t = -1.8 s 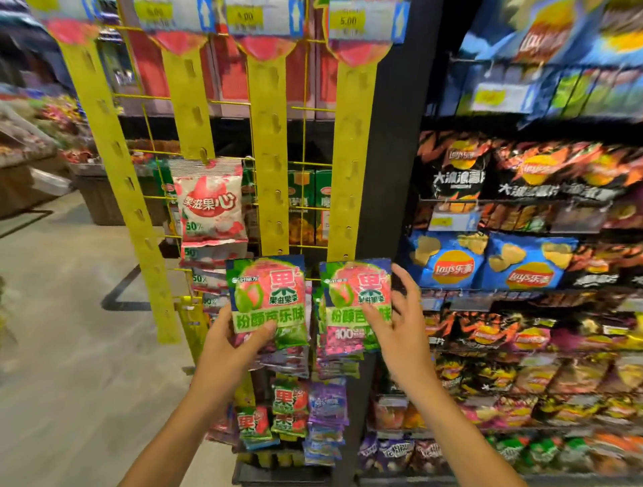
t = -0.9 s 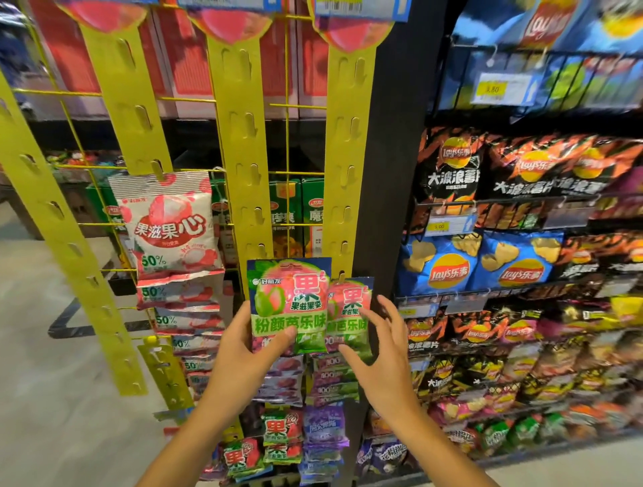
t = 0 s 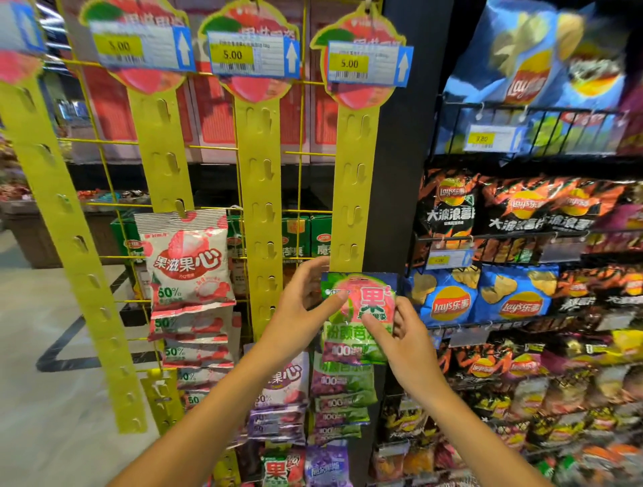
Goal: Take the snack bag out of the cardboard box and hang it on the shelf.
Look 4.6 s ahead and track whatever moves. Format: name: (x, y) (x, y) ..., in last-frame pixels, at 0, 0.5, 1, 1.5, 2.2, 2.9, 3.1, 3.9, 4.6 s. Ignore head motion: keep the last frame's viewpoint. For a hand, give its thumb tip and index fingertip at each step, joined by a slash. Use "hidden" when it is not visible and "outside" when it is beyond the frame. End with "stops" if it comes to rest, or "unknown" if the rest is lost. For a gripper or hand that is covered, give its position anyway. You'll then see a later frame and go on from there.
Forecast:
left hand: (346, 294)/(336, 260) (336, 294)/(340, 274) (332, 330)/(330, 292) outside/(317, 443) outside outside outside outside outside
right hand: (363, 316)/(368, 304) (359, 322)/(362, 310) (391, 381)/(390, 346) outside/(389, 463) outside outside outside outside outside

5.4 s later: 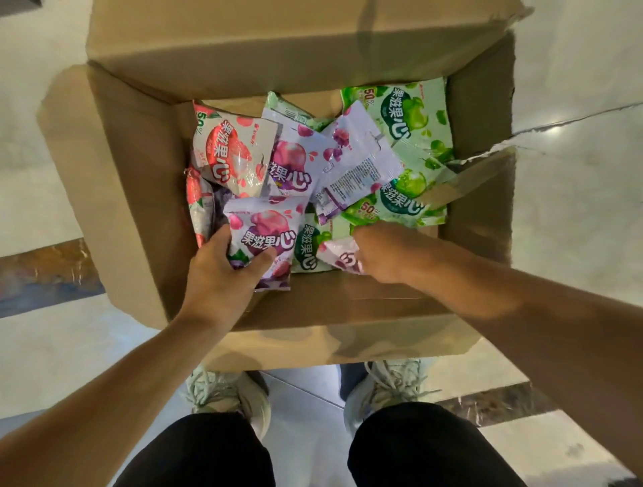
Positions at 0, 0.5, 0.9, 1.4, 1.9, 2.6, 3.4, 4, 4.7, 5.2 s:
purple grape candy bag: (263, 239) (251, 263) hidden hidden hidden hidden hidden hidden hidden hidden
purple grape candy bag: (342, 255) (486, 282) hidden hidden hidden hidden hidden hidden hidden hidden
left hand: (272, 252)/(262, 229) (264, 290)/(247, 236) unknown
right hand: (360, 256)/(365, 242) (519, 314)/(480, 257) unknown

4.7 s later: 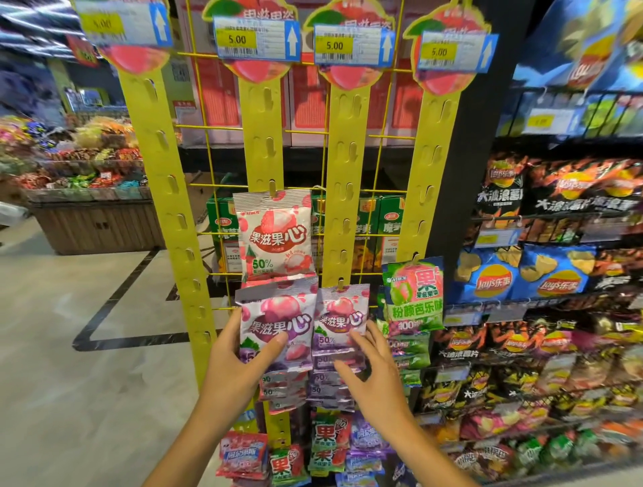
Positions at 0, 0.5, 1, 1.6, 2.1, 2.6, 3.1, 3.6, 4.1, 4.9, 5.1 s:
purple grape candy bag: (278, 323) (339, 324) (382, 304) (353, 290) (348, 310) (345, 303) (339, 295) (339, 295) hidden hidden hidden
left hand: (287, 337)/(250, 292) (346, 335)/(322, 298) (366, 254)/(334, 206) (346, 258)/(346, 239) (332, 279)/(344, 245) (349, 335)/(348, 282) outside/(359, 450) outside outside outside outside
right hand: (336, 362)/(347, 326) (347, 324)/(347, 321) (393, 304)/(397, 308) (370, 285)/(364, 274) (366, 304)/(367, 308) (372, 362)/(380, 305) outside outside outside outside outside

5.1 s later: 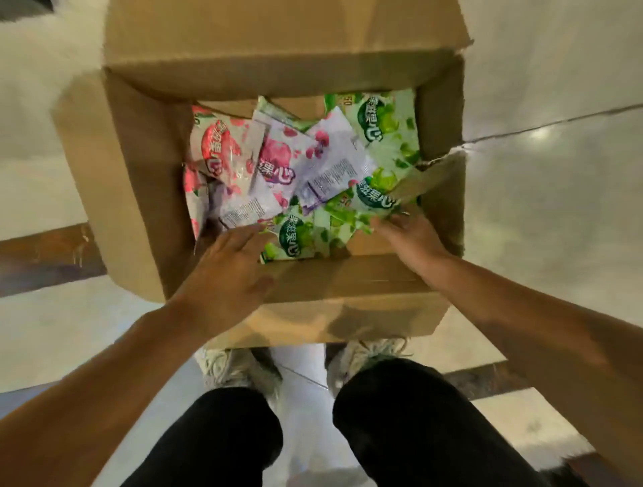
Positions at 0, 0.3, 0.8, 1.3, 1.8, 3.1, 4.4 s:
green apple candy bag: (372, 196) (365, 205) (257, 255) (221, 235) (214, 245) hidden hidden
green apple candy bag: (296, 236) (296, 236) (296, 236) (302, 233) (320, 227) hidden hidden
left hand: (271, 274)/(271, 239) (266, 271)/(269, 233) (258, 292)/(260, 242) (238, 255)/(229, 228) (243, 266)/(230, 242) unknown
right hand: (363, 217)/(379, 213) (364, 222)/(378, 220) (293, 290)/(298, 257) (317, 253)/(331, 258) (343, 221)/(351, 223) unknown

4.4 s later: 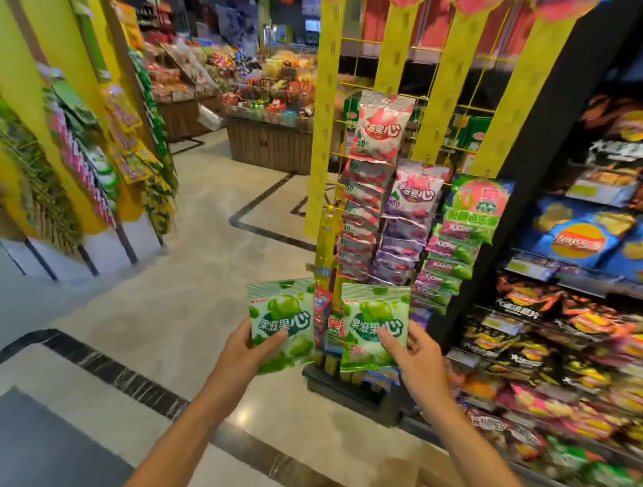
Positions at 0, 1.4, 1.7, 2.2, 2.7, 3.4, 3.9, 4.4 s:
green apple candy bag: (282, 323) (285, 221) (294, 217) (294, 217) (291, 222) (272, 207) (280, 209) (294, 235)
green apple candy bag: (375, 326) (310, 253) (312, 246) (308, 245) (302, 254) stops
left hand: (285, 334)/(285, 318) (288, 229)/(297, 220) (299, 227)/(307, 223) (302, 229)/(304, 235) (298, 238)/(300, 238) (270, 218)/(281, 213) (274, 216)/(284, 212) (304, 201)/(311, 200)
right hand: (380, 335)/(380, 322) (313, 256)/(319, 247) (315, 251)/(320, 245) (312, 248)/(317, 245) (306, 257)/(313, 253) (310, 238)/(311, 229) (295, 218)/(294, 225) (311, 240)/(317, 248)

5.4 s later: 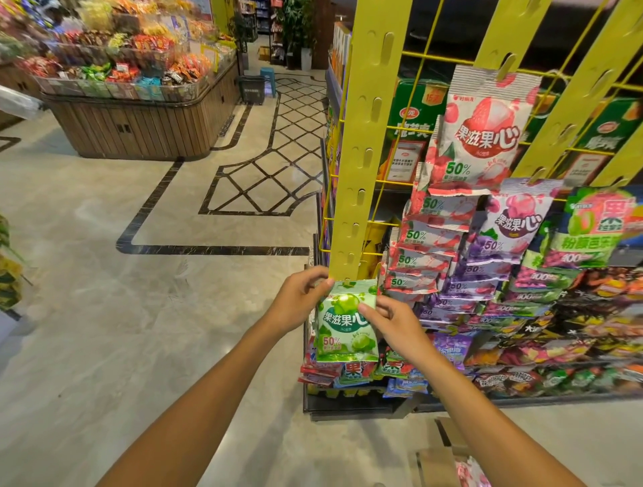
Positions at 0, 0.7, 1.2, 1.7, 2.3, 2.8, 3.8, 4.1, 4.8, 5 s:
purple grape candy bag: hidden hidden hidden (506, 485) (506, 485) (506, 485) outside outside outside outside
purple grape candy bag: hidden hidden hidden hidden (490, 483) (490, 483) (490, 483) (490, 483) (486, 485) outside
left hand: (333, 281)/(335, 287) (319, 317)/(324, 286) outside/(501, 468) outside outside outside outside outside outside outside
right hand: (358, 304)/(373, 319) (401, 374)/(405, 360) outside outside outside outside outside outside (487, 485)/(495, 484) outside

